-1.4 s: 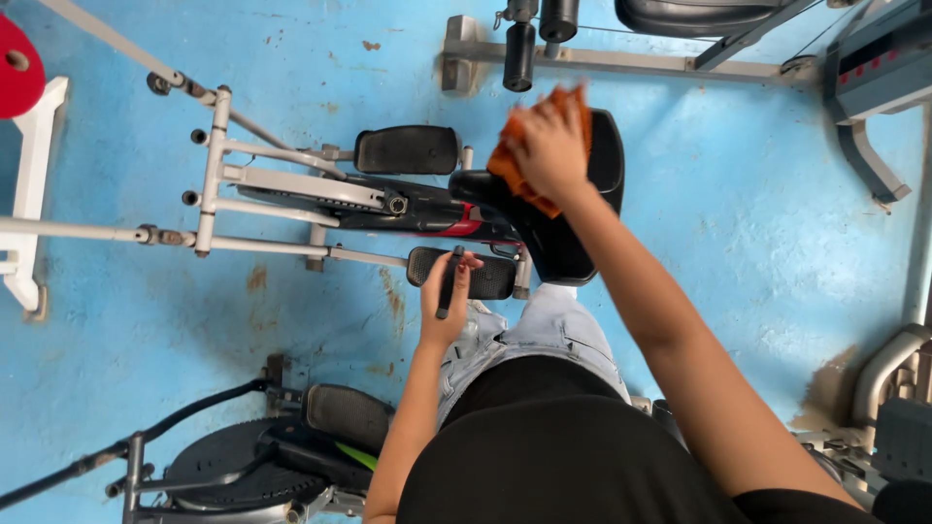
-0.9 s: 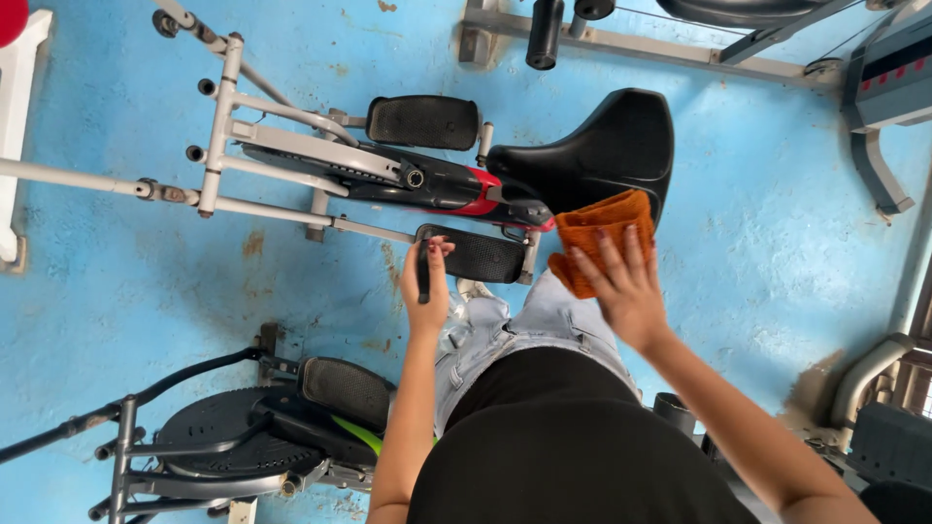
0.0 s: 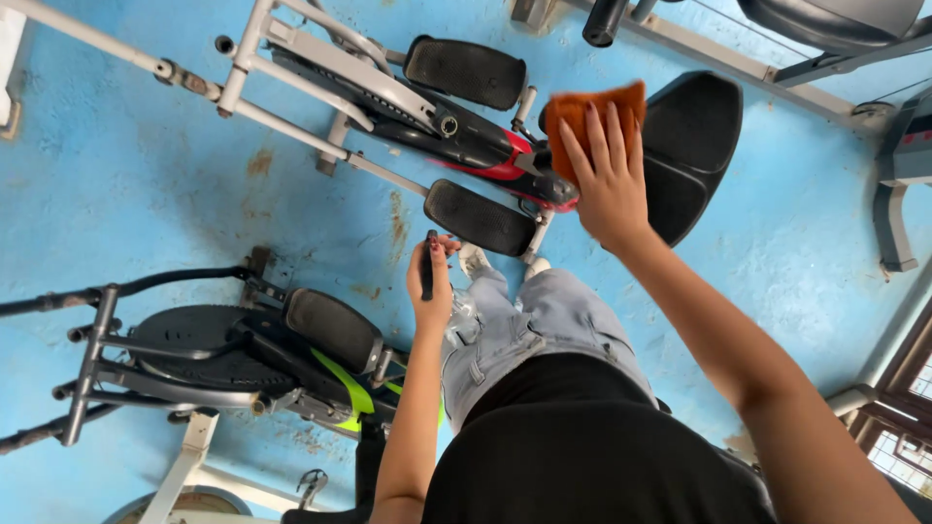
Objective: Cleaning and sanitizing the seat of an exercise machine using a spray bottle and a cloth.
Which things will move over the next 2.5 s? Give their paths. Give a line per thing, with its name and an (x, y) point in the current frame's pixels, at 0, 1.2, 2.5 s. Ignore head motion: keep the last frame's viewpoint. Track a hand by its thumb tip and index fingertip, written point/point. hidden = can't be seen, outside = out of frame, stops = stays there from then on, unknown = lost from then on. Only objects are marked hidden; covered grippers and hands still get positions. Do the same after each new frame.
orange cloth: (594, 128) (589, 178) (592, 190)
clear spray bottle with black trigger: (446, 294) (424, 410) (442, 332)
left hand: (436, 248)/(450, 246) (356, 377)/(368, 363) (443, 294)/(447, 282)
right hand: (578, 187)/(559, 129) (565, 212)/(579, 146) (587, 207)/(585, 156)

